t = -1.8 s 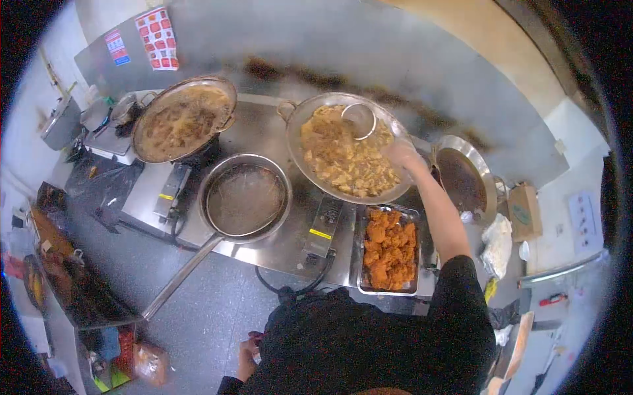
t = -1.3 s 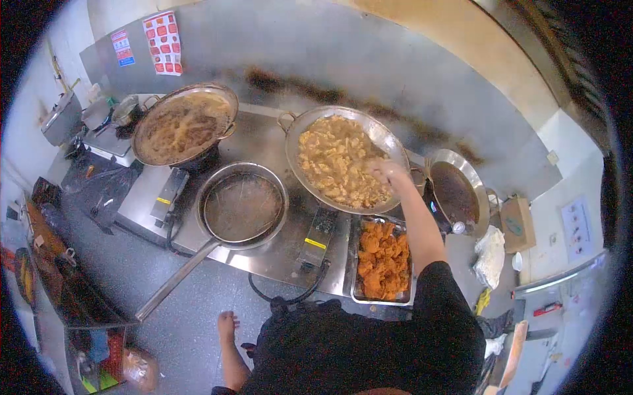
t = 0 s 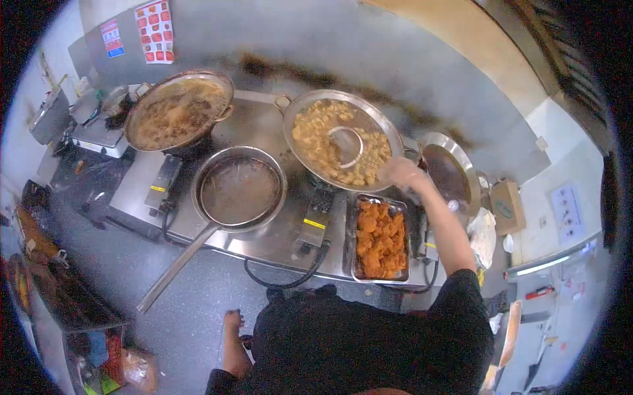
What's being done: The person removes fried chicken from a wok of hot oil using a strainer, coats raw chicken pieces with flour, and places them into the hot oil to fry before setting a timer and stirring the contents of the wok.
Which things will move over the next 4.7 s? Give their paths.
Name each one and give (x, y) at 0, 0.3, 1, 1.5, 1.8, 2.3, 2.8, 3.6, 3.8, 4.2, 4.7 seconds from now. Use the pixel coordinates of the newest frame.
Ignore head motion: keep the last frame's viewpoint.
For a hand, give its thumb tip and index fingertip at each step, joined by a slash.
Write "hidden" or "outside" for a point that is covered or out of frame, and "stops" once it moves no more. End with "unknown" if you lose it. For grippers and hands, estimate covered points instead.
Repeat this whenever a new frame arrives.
small wire mesh skimmer: (346, 148) (395, 128) (371, 166) (355, 139) (327, 145) (364, 121) (367, 168) (340, 125) (348, 120) (276, 114) (252, 190)
clear plastic glove: (402, 174) (441, 161) (419, 184) (424, 187) (397, 180) (420, 161) (399, 162) (391, 167) (394, 167) (353, 170) (273, 229)
left hand: (237, 309)/(239, 311) (293, 267)/(293, 271) (302, 247)/(307, 252) (267, 278)/(269, 285) (241, 333)/(241, 333) (239, 316)/(242, 316) (239, 336)/(241, 335) (234, 324)/(236, 322) (237, 328)/(239, 327) (239, 336)/(240, 333) (249, 323)/(248, 325)
right hand: (390, 174)/(391, 172) (422, 158)/(425, 156) (394, 188)/(393, 187) (399, 174)/(399, 175) (377, 171)/(382, 171) (408, 152)/(408, 151) (382, 162)/(383, 163) (376, 160)/(378, 159) (377, 163)/(380, 161) (327, 173)/(326, 170) (283, 243)/(281, 229)

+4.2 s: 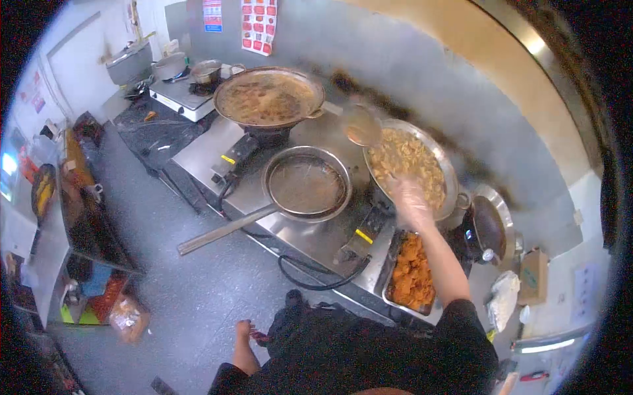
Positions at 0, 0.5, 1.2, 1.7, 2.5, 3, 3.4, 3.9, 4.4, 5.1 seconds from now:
small wire mesh skimmer: (362, 127) (320, 188) hidden hidden hidden hidden hidden (306, 188) (306, 188) (304, 182)
clear plastic glove: (409, 199) (319, 233) (297, 244) (323, 157) (293, 180) stops
left hand: (249, 321)/(251, 319) (272, 307)/(269, 310) (334, 244)/(328, 237) (374, 247)/(374, 238) outside outside outside outside (166, 377)/(166, 373) (185, 282)/(190, 283)
right hand: (396, 187)/(395, 185) (338, 239)/(338, 228) (332, 311)/(344, 293) outside outside outside outside outside (237, 367)/(242, 366) (289, 205)/(287, 211)

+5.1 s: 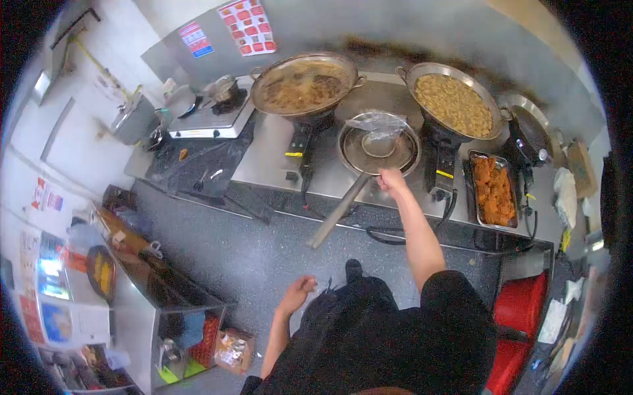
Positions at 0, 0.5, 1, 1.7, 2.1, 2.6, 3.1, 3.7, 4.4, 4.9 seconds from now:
small wire mesh skimmer: (379, 145) (364, 144) (324, 79) (313, 99) (297, 100) (294, 83) (319, 57) (306, 96) (294, 79) (305, 59)
left hand: (310, 284)/(312, 283) (305, 225)/(307, 230) (283, 226)/(285, 231) (281, 297)/(278, 296) (264, 274)/(266, 276) (278, 290)/(275, 291) (269, 276)/(269, 278) (271, 288)/(272, 290) (275, 288)/(273, 287) (281, 214)/(284, 219)
right hand: (379, 169)/(379, 175) (392, 191)/(388, 190) (360, 107)/(359, 107) (327, 87)/(327, 89) (318, 90)/(317, 94) (319, 75)/(321, 75) (336, 58)/(340, 60) (317, 85)/(319, 87) (320, 74)/(325, 73) (338, 73)/(341, 73)

